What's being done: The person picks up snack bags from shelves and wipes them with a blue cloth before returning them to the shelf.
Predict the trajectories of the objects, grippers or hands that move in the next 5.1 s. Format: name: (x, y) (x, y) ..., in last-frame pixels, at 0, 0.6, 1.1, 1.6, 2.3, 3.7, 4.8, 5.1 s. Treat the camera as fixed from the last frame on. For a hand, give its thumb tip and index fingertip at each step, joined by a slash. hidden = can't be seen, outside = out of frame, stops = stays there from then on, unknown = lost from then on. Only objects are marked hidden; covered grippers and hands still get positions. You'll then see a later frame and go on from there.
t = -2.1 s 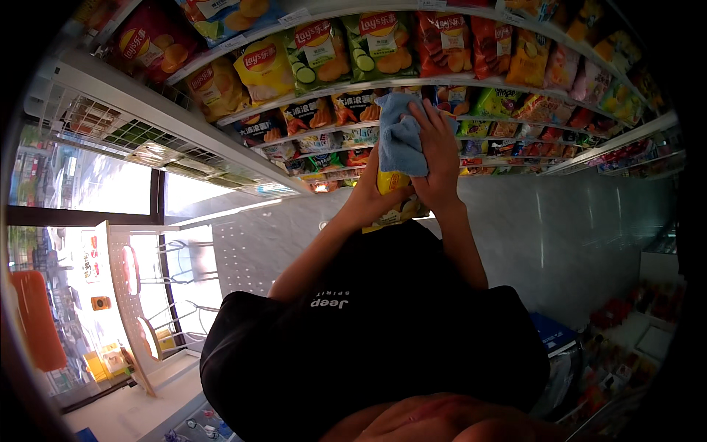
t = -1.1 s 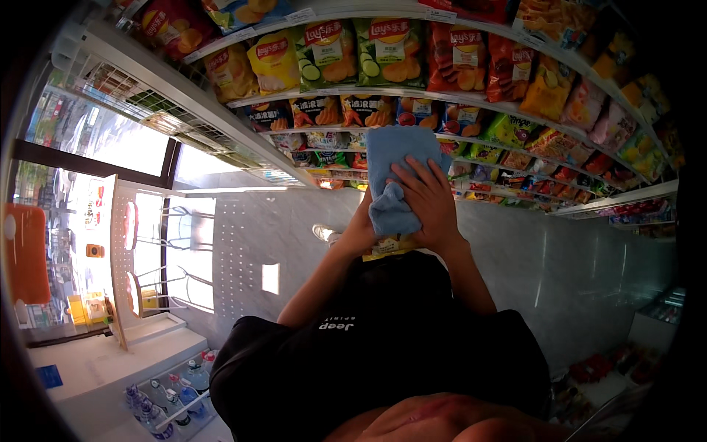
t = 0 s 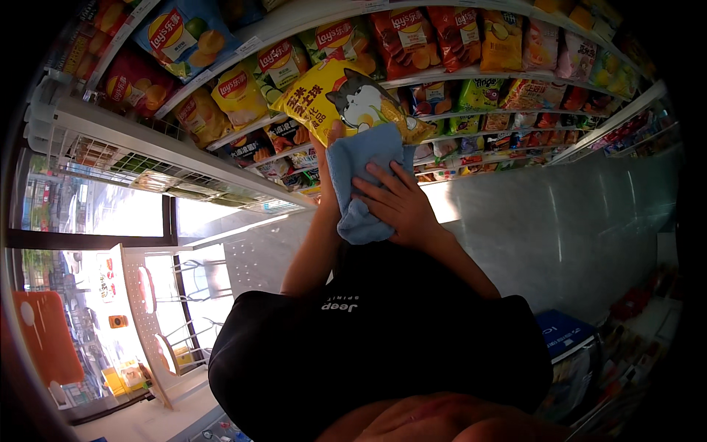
blue cloth: (368, 180) (415, 158) (392, 161) (453, 151) (467, 145) (407, 149) (378, 196) (388, 144)
yellow snack bag with cartoon cat: (349, 107) (364, 148) (367, 149) (411, 147) (404, 177) (402, 208) (371, 146) (372, 174)
left hand: (337, 129)/(338, 120) (385, 172)/(344, 153) (396, 191)/(350, 148) (378, 170)/(378, 140) (386, 194)/(382, 173) (408, 192)/(389, 150) (339, 160)/(371, 150) (345, 160)/(368, 156)
right hand: (370, 220)/(360, 193) (422, 177)/(426, 143) (393, 192)/(384, 163) (439, 159)/(434, 144) (479, 149)/(461, 141) (411, 172)/(403, 149) (388, 229)/(376, 208) (400, 173)/(385, 141)

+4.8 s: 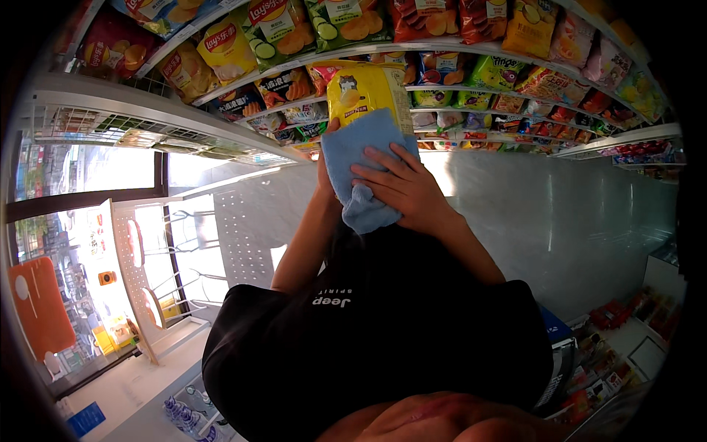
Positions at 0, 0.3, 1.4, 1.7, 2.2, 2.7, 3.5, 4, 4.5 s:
blue cloth: (368, 168) (386, 112) (390, 144) (413, 112) (456, 115) (443, 111) (501, 152) (489, 150) (472, 152)
yellow snack bag with cartoon cat: (368, 110) (365, 141) (350, 129) (368, 142) (393, 116) (333, 106) outside outside outside
left hand: (330, 123)/(367, 115) (337, 124)/(363, 121) (321, 128)/(346, 118) (351, 142)/(351, 122) (369, 146)/(358, 103) (354, 129)/(326, 91) outside outside outside
right hand: (375, 205)/(365, 181) (395, 146)/(383, 110) (393, 179)/(386, 152) (415, 141)/(408, 108) (444, 126)/(431, 110) (446, 123)/(419, 110) (526, 161)/(513, 141) (514, 157)/(501, 137) (497, 154)/(481, 136)

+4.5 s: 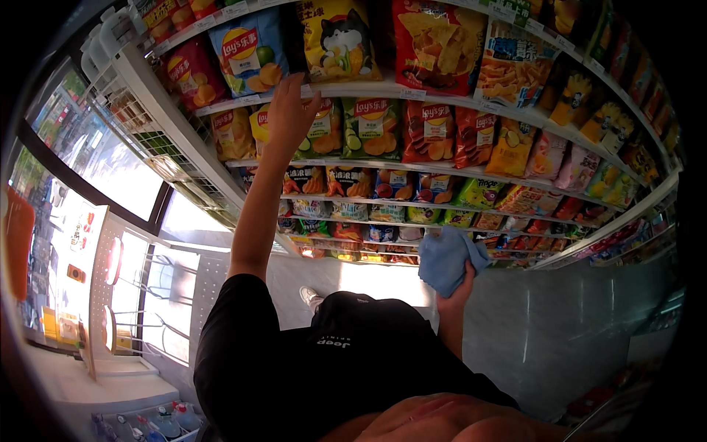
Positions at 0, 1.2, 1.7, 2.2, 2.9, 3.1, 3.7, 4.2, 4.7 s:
blue cloth: (450, 260) (470, 284) (464, 273) (450, 270) (451, 249) (451, 239) (415, 250) (427, 253) (410, 231)
red buckwheat chips bag: (437, 46) (438, 47) (435, 47) (389, 47) (394, 247) (382, 248) (382, 229) (405, 229) (388, 230)
left hand: (321, 98)/(299, 72) (426, 64)/(408, 49) (412, 56)/(393, 45) (353, 62)/(351, 61) (360, 271)/(374, 262) (370, 284)/(372, 269) (379, 275)/(374, 254) (389, 278)/(385, 247) (386, 286)/(382, 244)
right hand: (470, 260)/(459, 246) (489, 287)/(481, 274) (482, 277)/(473, 261) (469, 274)/(462, 260) (446, 260)/(436, 253) (455, 243)/(451, 236) (413, 274)/(420, 244) (412, 275)/(423, 246) (400, 258)/(405, 229)

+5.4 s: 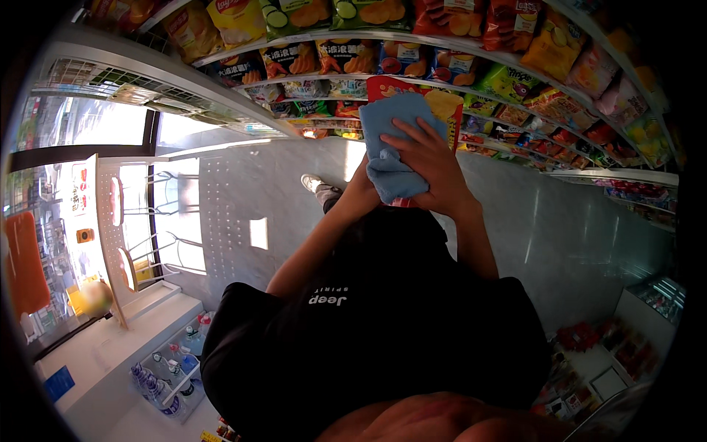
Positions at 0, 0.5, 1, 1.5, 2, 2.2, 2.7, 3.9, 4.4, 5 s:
blue cloth: (399, 144) (389, 169) (424, 154) (428, 170) (487, 193) (514, 182) (504, 159) (469, 103) (469, 107) (472, 101)
red buckwheat chips bag: (418, 127) (399, 116) (382, 128) (391, 179) (452, 161) (480, 156) (460, 139) (420, 89) (427, 89) (433, 102)
left hand: (399, 180)/(391, 145) (356, 140)/(379, 140) (343, 140)/(368, 135) (357, 181)/(382, 170) (402, 206)/(420, 172) (444, 211)/(442, 162) (411, 169)/(420, 136) (404, 116)/(401, 97) (422, 123)/(415, 103) (426, 131)/(420, 107)
right hand: (401, 183)/(395, 159) (391, 212)/(389, 194) (419, 183)/(436, 146) (420, 197)/(446, 165) (472, 201)/(467, 177) (497, 195)/(477, 173) (491, 171)/(469, 156) (462, 142)/(468, 103) (465, 134)/(472, 99) (467, 130)/(468, 95)

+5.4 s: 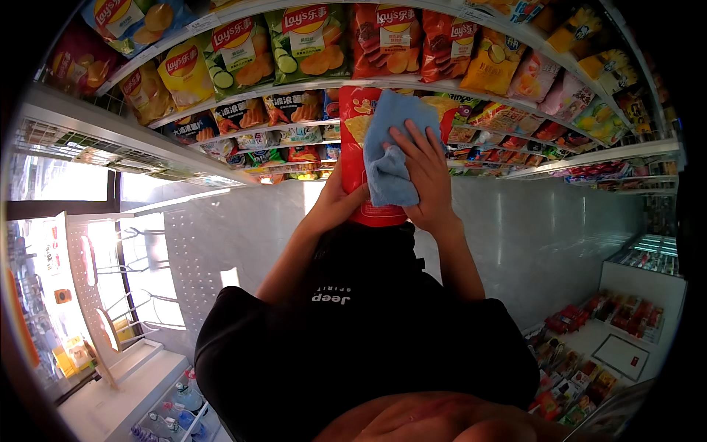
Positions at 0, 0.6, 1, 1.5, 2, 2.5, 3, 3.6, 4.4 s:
blue cloth: (399, 147) (369, 142) (381, 150) (393, 164) (396, 143) (410, 147) (436, 133) (438, 160) (478, 176)
red buckwheat chips bag: (376, 152) (418, 148) (408, 155) (363, 138) (381, 164) (364, 143) (385, 158) (403, 141) (419, 141)
left hand: (375, 183)/(363, 149) (378, 193)/(377, 161) (350, 155)/(373, 151) (330, 144)/(347, 134) (372, 180)/(369, 159) (332, 152)/(343, 145) (358, 165)/(363, 154) (377, 183)/(368, 131) (371, 158)/(350, 115)
right hand: (399, 177)/(392, 142) (376, 176)/(365, 143) (386, 188)/(379, 165) (395, 199)/(391, 179) (389, 183)/(384, 147) (410, 176)/(405, 145) (429, 157)/(437, 122) (438, 178)/(438, 148) (462, 180)/(445, 162)

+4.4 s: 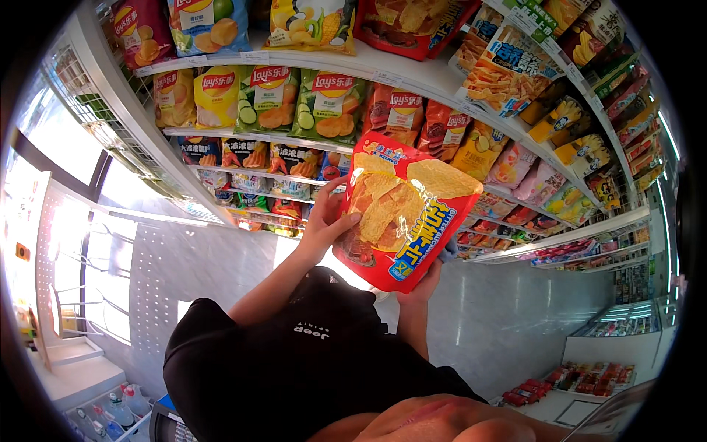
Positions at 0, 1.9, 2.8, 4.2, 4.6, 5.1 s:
blue cloth: (449, 249) (412, 269) (412, 271) (423, 277) (426, 275) (422, 254)
red buckwheat chips bag: (402, 212) (421, 34) (407, 23) (407, 23) (407, 23) hidden
white and blue crispy sticks bag: (511, 72) (511, 72) (511, 72) (514, 85) (450, 94) (363, 202)
left hand: (360, 220)/(348, 180) (411, 58)/(407, 19) (480, 99)/(468, 45) (486, 104)/(479, 79) (419, 130)/(408, 104) (316, 218)/(332, 207)
right hand: (434, 251)/(421, 234) (440, 275)/(431, 255) (437, 277)/(429, 259) (445, 284)/(437, 268) (448, 281)/(441, 265) (441, 251)/(432, 237)

